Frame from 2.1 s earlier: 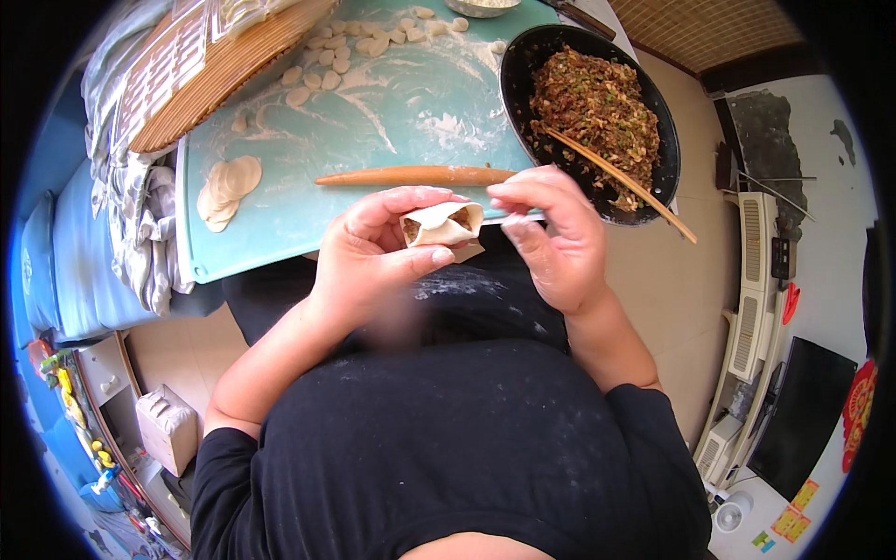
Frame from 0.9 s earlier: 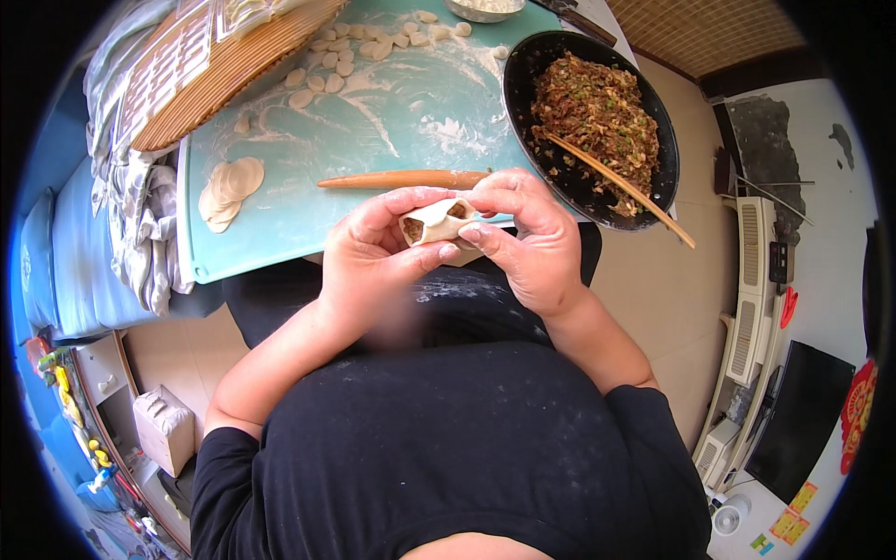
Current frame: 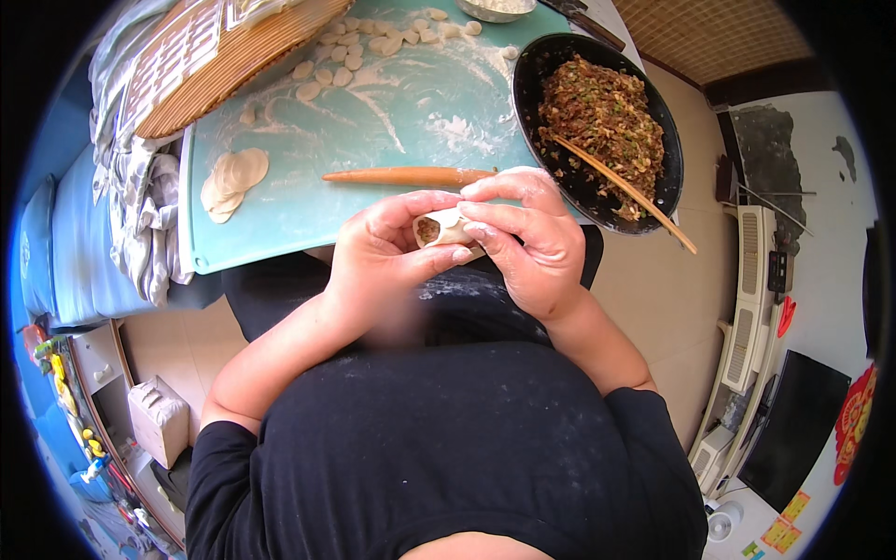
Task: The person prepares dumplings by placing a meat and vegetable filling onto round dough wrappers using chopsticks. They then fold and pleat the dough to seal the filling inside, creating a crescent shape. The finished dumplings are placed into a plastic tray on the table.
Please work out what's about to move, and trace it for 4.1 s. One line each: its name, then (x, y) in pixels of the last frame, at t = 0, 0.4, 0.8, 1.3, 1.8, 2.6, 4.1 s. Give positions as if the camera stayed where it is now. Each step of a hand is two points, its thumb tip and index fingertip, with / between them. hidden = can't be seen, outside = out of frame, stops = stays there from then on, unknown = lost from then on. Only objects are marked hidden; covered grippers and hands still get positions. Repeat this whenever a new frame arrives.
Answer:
pleated dumpling: (444, 228) (445, 226) (445, 229) (438, 236) (449, 223) (458, 241) (459, 245)
left hand: (461, 258)/(458, 198) (462, 255)/(460, 201) (461, 249)/(455, 165) (455, 260)/(463, 178) (464, 250)/(472, 219) (469, 267)/(476, 241) (473, 268)/(474, 256)
right hand: (475, 226)/(468, 208) (476, 220)/(472, 206) (467, 249)/(457, 206) (468, 244)/(458, 223) (472, 234)/(468, 206) (470, 243)/(461, 227) (469, 239)/(460, 223)

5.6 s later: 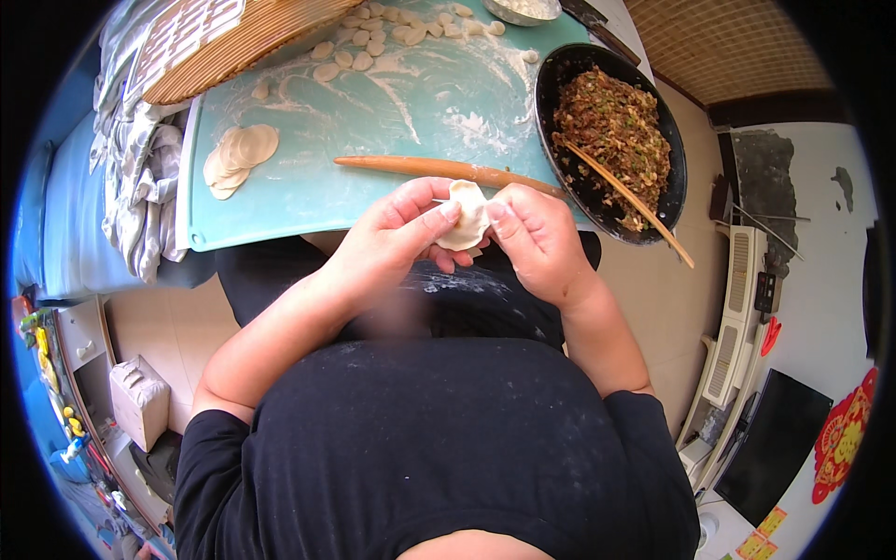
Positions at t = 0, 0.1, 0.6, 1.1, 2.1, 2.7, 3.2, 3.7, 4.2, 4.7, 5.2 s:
pleated dumpling: (463, 216) (462, 212) (461, 212) (462, 217) (464, 222) (465, 222) (462, 217) (457, 210) (456, 197) (460, 196) (446, 194)
left hand: (448, 203)/(469, 194) (447, 201)/(468, 192) (449, 202)/(464, 189) (455, 213)/(465, 194) (458, 217)/(466, 201) (456, 219)/(467, 200) (453, 215)/(462, 195) (455, 219)/(459, 184) (438, 195)/(449, 177) (441, 196)/(454, 177) (446, 217)/(448, 169)
right hand: (487, 215)/(490, 227) (487, 217)/(490, 229) (485, 217)/(496, 224) (486, 223)/(496, 230) (488, 214)/(496, 233) (494, 212)/(501, 231) (490, 218)/(496, 232) (487, 217)/(494, 228) (483, 219)/(491, 222) (478, 216)/(472, 195) (602, 149)/(604, 140)

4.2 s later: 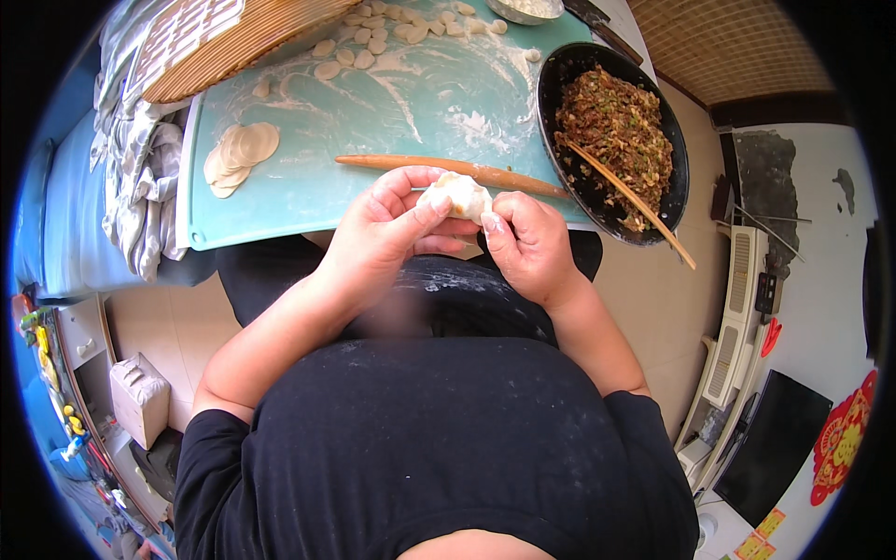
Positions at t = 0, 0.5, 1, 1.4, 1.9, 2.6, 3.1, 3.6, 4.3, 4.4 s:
pleated dumpling: (458, 197) (462, 196) (448, 194) (385, 81) outside hidden hidden hidden hidden hidden
round dough wrapper: (258, 141) (258, 141) (258, 141) (258, 141) (258, 141) (258, 141) (263, 147) (253, 148) (443, 134) (435, 141)
left hand: (440, 195)/(451, 177) (443, 196)/(456, 176) (448, 217)/(450, 169) (395, 100)/(389, 62) outside outside (255, 133)/(250, 125) (258, 118)/(260, 110) (418, 111)/(449, 104) (426, 126)/(444, 116)
right hand: (485, 219)/(493, 222) (481, 216)/(474, 196) (605, 150)/(607, 140) (611, 172)/(620, 185) (621, 186)/(621, 181) (618, 172)/(624, 180) (613, 179)/(611, 167) (656, 255)/(644, 267) (682, 255)/(664, 260) (681, 253)/(663, 260)

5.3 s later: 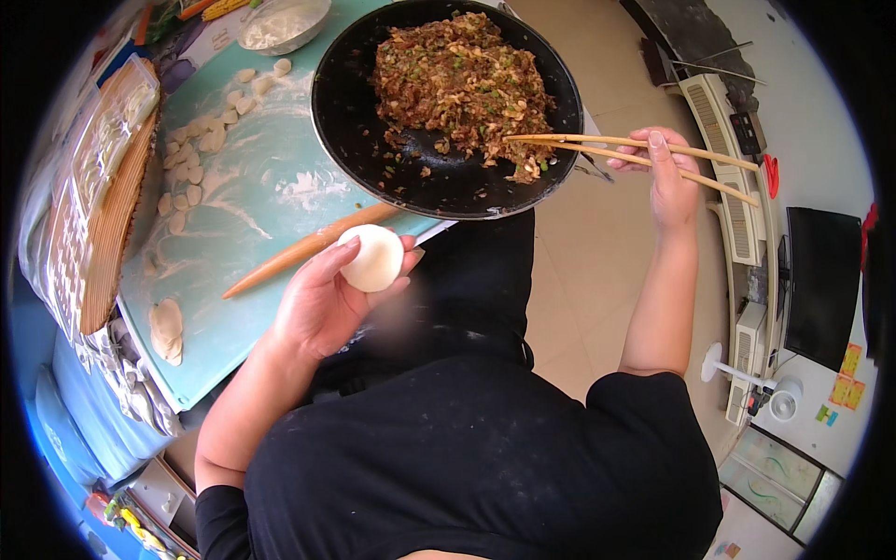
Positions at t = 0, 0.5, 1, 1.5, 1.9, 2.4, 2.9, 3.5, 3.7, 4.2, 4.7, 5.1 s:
pair of wooden chopsticks: (633, 153) (634, 155) (635, 157) (619, 190) (574, 201) (527, 185) (489, 267) (563, 192) (556, 200) (559, 178) (574, 162) (566, 193)
round dough wrapper: (371, 258) (431, 221) (432, 222) (422, 223) (349, 202) (397, 179) (380, 172) (392, 164) (398, 164) (398, 174) (390, 189) (394, 201)
left hand: (355, 234)/(386, 227) (423, 197)/(453, 198) (423, 197)/(452, 196) (409, 201)/(438, 195) (330, 186)/(360, 172) (357, 158)/(402, 146) (334, 155)/(384, 137) (342, 139)/(409, 131) (345, 139)/(412, 133) (344, 150)/(407, 143) (334, 159)/(407, 160) (332, 167)/(419, 173)
right hand: (655, 135)/(633, 135) (642, 133)/(626, 136) (640, 137)/(624, 140) (625, 170)/(605, 171) (599, 182)/(574, 185) (563, 183)/(546, 179) (497, 295)/(491, 274) (661, 206)/(626, 185) (647, 216)/(603, 196) (652, 169)/(612, 167) (674, 148)/(643, 144) (655, 175)/(612, 176)

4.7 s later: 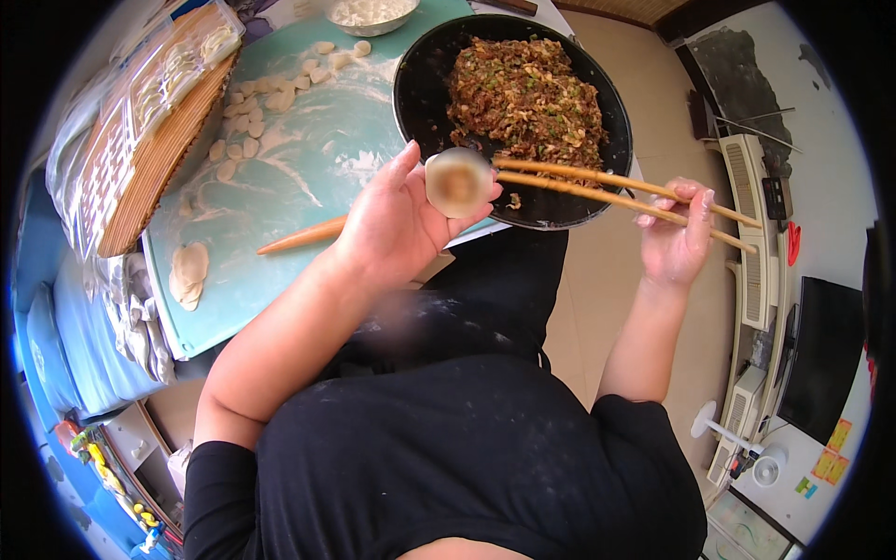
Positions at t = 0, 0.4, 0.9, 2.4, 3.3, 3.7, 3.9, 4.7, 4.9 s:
pair of wooden chopsticks: (624, 193) (617, 217) (598, 194) (580, 196) (628, 177) (607, 206) (589, 215) (570, 207) (560, 217)
round dough wrapper: (459, 182) (463, 193) (462, 195) (454, 200) (444, 197) (445, 203) (448, 207) (431, 221) (425, 223)
left hand: (413, 142)/(479, 160) (413, 148)/(491, 173) (412, 151)/(488, 173) (453, 197)/(477, 173) (414, 169)/(468, 167) (405, 161)/(472, 173) (405, 163)/(476, 176) (378, 174)/(457, 188) (373, 177)/(451, 188)
right hand: (710, 196)/(685, 188) (693, 216)/(657, 210) (685, 189)/(669, 195) (662, 181)/(639, 188) (687, 183)/(662, 181) (696, 196)/(668, 199) (675, 193)/(644, 198) (663, 184)/(632, 189) (653, 179)/(621, 190)

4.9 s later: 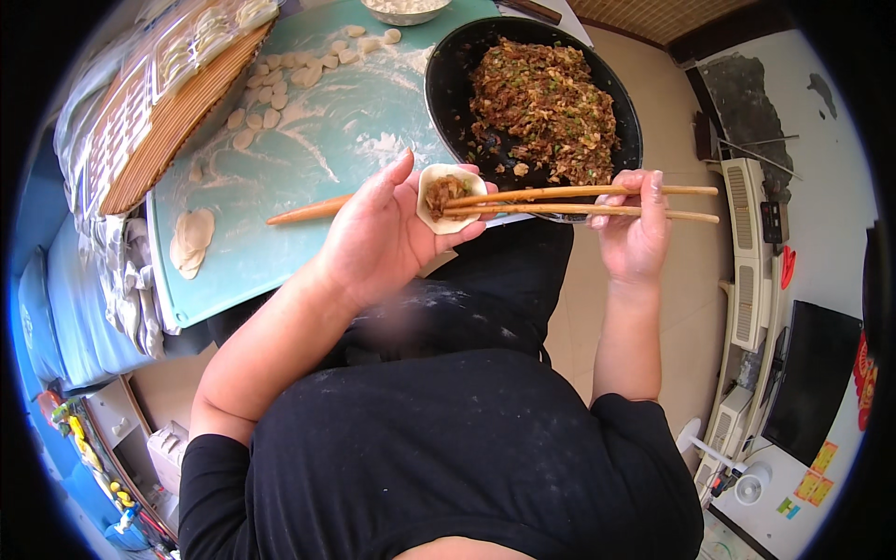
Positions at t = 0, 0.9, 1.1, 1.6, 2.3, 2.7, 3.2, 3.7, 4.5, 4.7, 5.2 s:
pair of wooden chopsticks: (582, 202) (571, 187) (548, 185) (621, 177) (568, 206) stops
round dough wrapper: (451, 199) (422, 226) (419, 235) (376, 213) (382, 215) (370, 221) (371, 228) (368, 238) (364, 254) (359, 252) (370, 256)
left hand: (405, 148)/(478, 169) (381, 168)/(451, 204) (381, 174)/(453, 214) (346, 181)/(391, 187) (349, 186)/(397, 187) (343, 197)/(384, 186) (358, 207)/(383, 201) (364, 228)/(391, 207) (347, 232)/(385, 217) (345, 227)/(382, 209) (369, 248)/(395, 222)
right hand: (664, 179)/(635, 186) (655, 135)/(624, 156) (634, 126)/(603, 148) (664, 166)/(640, 166) (557, 238)/(539, 245) (412, 261)/(392, 217) (411, 251)/(392, 246) (402, 268)/(386, 258) (387, 270)/(377, 265) (387, 269)/(379, 264) (396, 270)/(387, 263)

